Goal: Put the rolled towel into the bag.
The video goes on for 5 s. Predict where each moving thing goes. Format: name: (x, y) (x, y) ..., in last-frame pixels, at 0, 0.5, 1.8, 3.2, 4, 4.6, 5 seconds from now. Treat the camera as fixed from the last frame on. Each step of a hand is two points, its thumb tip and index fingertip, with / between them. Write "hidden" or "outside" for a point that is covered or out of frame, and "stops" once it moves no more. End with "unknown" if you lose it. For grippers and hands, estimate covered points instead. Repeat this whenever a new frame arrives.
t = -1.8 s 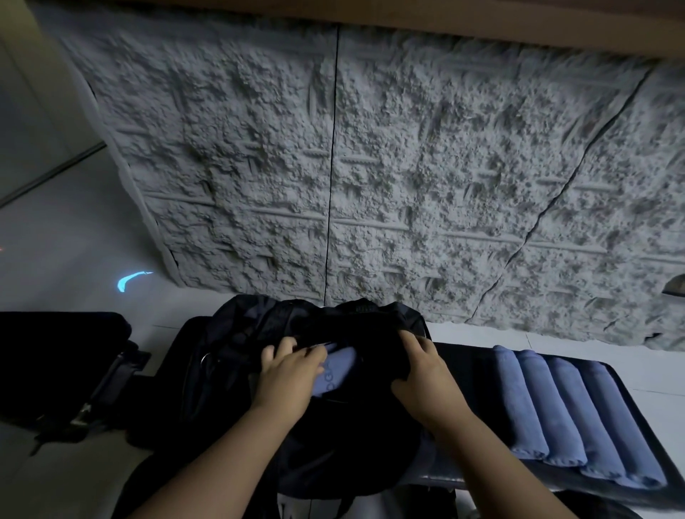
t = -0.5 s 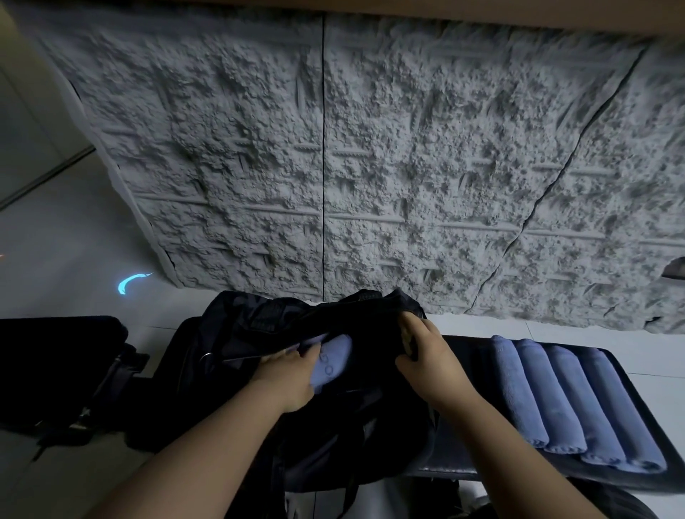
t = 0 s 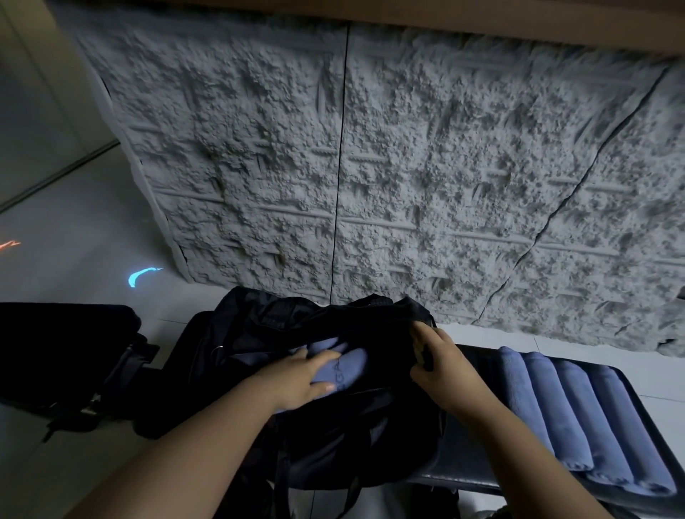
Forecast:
rolled blue towel: (338, 370) (365, 375) (350, 370) stops
rolled blue towel: (523, 400) (523, 400) (523, 400) (496, 382) (417, 363) (346, 367) (371, 367)
left hand: (333, 384)/(339, 349) (383, 346)/(374, 323) (410, 403)/(409, 395) (420, 396)/(423, 381) (432, 385)/(423, 365) (347, 366)/(339, 336) (376, 345)/(369, 334)
right hand: (414, 364)/(405, 320) (410, 371)/(408, 310) (420, 382)/(409, 339) (476, 398)/(479, 397) (421, 414)/(402, 360) (424, 393)/(416, 326) (427, 398)/(421, 327)

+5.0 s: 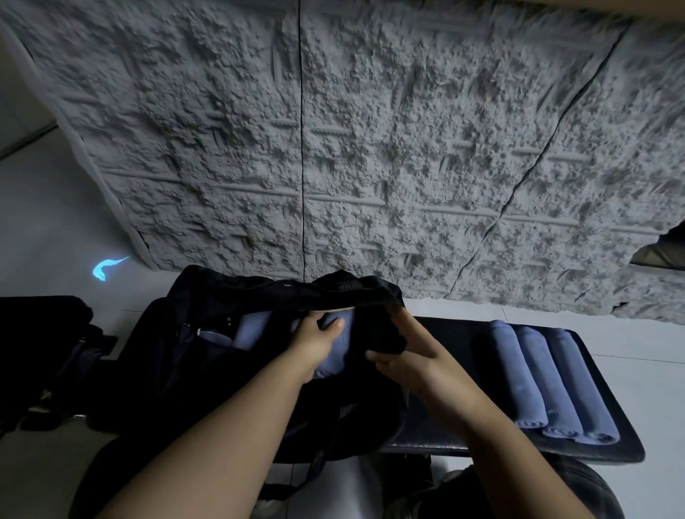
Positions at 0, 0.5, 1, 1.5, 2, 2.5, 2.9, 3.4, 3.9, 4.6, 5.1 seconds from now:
rolled blue towel: (518, 375) (518, 375) (518, 375) (528, 377) (505, 381) (480, 391) (491, 375) (452, 351) (271, 409) (209, 468) (215, 453)
rolled blue towel: (549, 382) (549, 382) (549, 382) (548, 372) (523, 375) (498, 383) (510, 365) (385, 342) (326, 357) (290, 443) (299, 434)
left hand: (340, 322)/(334, 312) (348, 349)/(339, 326) (374, 372)/(383, 343) (368, 372)/(373, 352) (366, 370)/(371, 349) (368, 367)/(374, 348) (370, 372)/(374, 351) (343, 308)/(378, 331) (331, 377)/(321, 351) (276, 406)/(289, 401) (274, 405)/(274, 391)
right hand: (383, 370)/(380, 301) (385, 366)/(383, 311) (507, 365)/(510, 353) (502, 381)/(530, 370) (480, 396)/(505, 368) (456, 410)/(469, 384) (465, 392)/(478, 379) (437, 378)/(412, 323) (277, 435)/(319, 376) (282, 407)/(276, 408) (292, 404)/(310, 395)

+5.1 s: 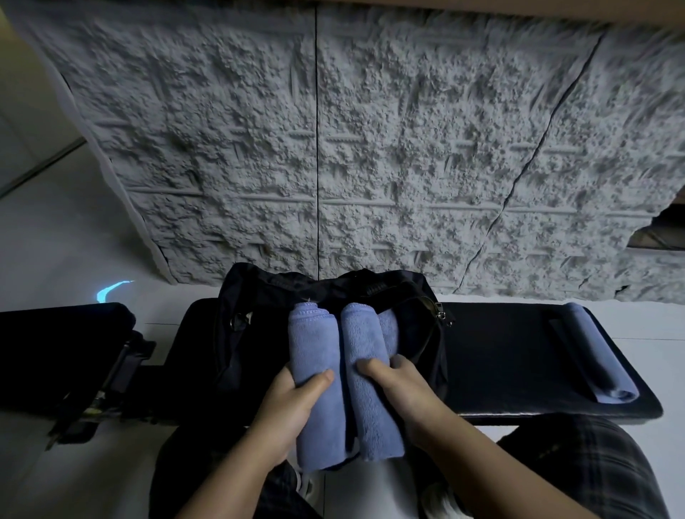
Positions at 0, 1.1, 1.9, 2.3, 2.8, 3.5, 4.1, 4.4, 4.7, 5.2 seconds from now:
rolled blue towel: (318, 385) (324, 387) (303, 384) (317, 326) (306, 303) (317, 329) (324, 325) (324, 322) (324, 324) (324, 315)
rolled blue towel: (370, 382) (371, 384) (391, 320) (400, 324) (343, 312) (350, 308) (353, 316) stops
left hand: (337, 369)/(330, 361) (336, 362)/(336, 350) (316, 357)/(322, 349) (325, 290)/(316, 300) (308, 270)/(300, 254) (317, 297)/(315, 299) (332, 324)/(315, 303) (330, 356)/(317, 305) (334, 357)/(322, 310) (384, 360)/(381, 319)
right hand: (355, 364)/(363, 363) (356, 362)/(351, 367) (380, 291)/(381, 278) (391, 300)/(383, 298) (334, 283)/(335, 295) (334, 323)/(351, 301) (346, 347)/(356, 313) (353, 341)/(358, 327) (360, 353)/(359, 357) (465, 331)/(459, 314)

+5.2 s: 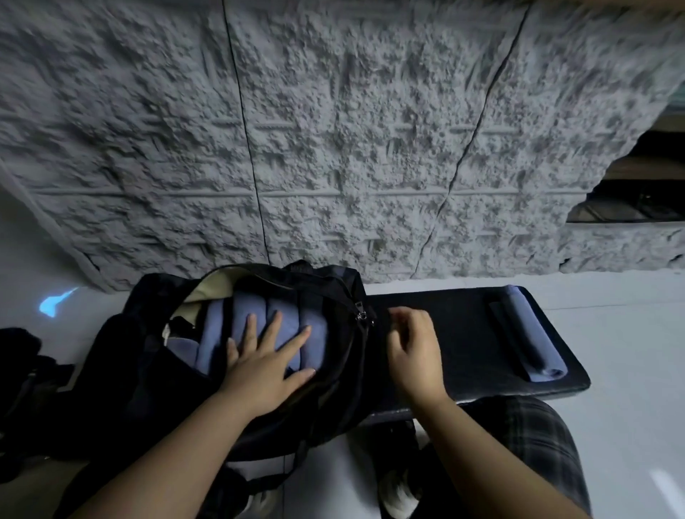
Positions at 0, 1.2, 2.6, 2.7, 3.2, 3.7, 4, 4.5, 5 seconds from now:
rolled blue towel: (532, 333) (460, 314) (212, 369) (208, 363) (211, 346) (206, 350) stops
left hand: (312, 366)/(309, 322) (313, 365)/(314, 330) (203, 345)/(214, 347) (230, 343)/(237, 340) (197, 321)/(199, 327) (190, 324)/(191, 318) (194, 338)/(191, 321) (183, 343)/(185, 320) (150, 396)/(176, 338)
right hand: (393, 328)/(387, 311) (465, 339)/(486, 327) (229, 352)/(231, 338) (229, 368)/(217, 333) (219, 396)/(217, 340) (202, 394)/(200, 346) (205, 390)/(201, 345) (207, 383)/(209, 341) (201, 387)/(194, 347)

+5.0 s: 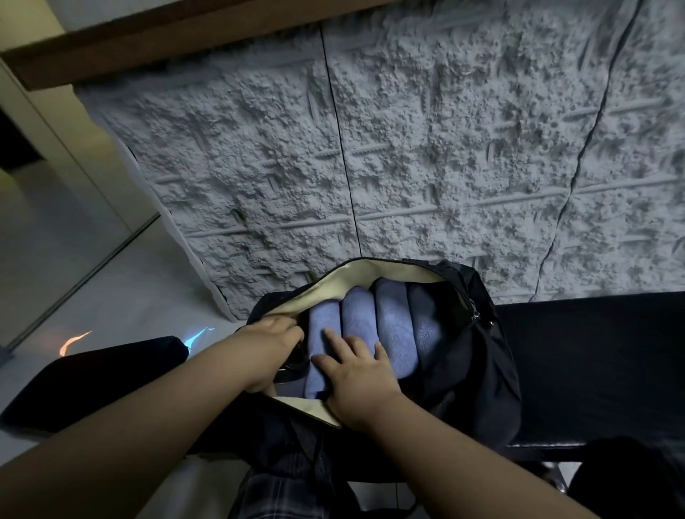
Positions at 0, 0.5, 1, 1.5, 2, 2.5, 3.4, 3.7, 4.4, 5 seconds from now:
black duffel bag: (375, 369) (375, 369) (375, 369) (375, 369) (375, 369) (375, 369) (362, 373) (369, 372) (364, 366) (360, 366)
left hand: (276, 391)/(296, 338) (275, 373)/(297, 328) (253, 357)/(281, 330) (283, 357)/(290, 302) (300, 338)/(288, 301) (306, 328)/(297, 304) (286, 311)/(283, 306) (377, 311)/(378, 291) (474, 326)/(485, 297) (501, 306)/(492, 299)
right hand: (320, 387)/(312, 348) (333, 386)/(315, 348) (333, 388)/(315, 349) (328, 384)/(314, 343) (331, 377)/(315, 340) (355, 368)/(358, 337) (430, 323)/(434, 322) (502, 327)/(503, 297) (478, 304)/(483, 329) (514, 310)/(509, 329)

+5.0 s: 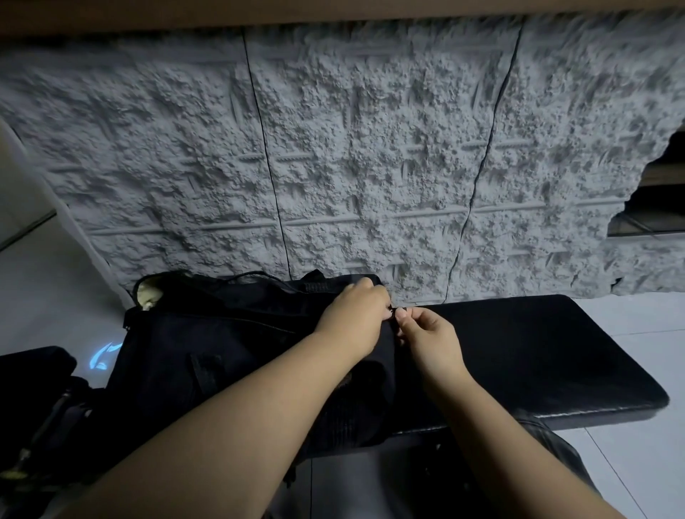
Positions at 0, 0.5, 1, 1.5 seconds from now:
left hand: (387, 306)/(382, 300) (353, 323)/(342, 330) (300, 315)/(291, 322) (210, 320)/(217, 319)
right hand: (397, 310)/(392, 327) (406, 303)/(406, 316) (317, 328)/(318, 294) (339, 328)/(330, 315)

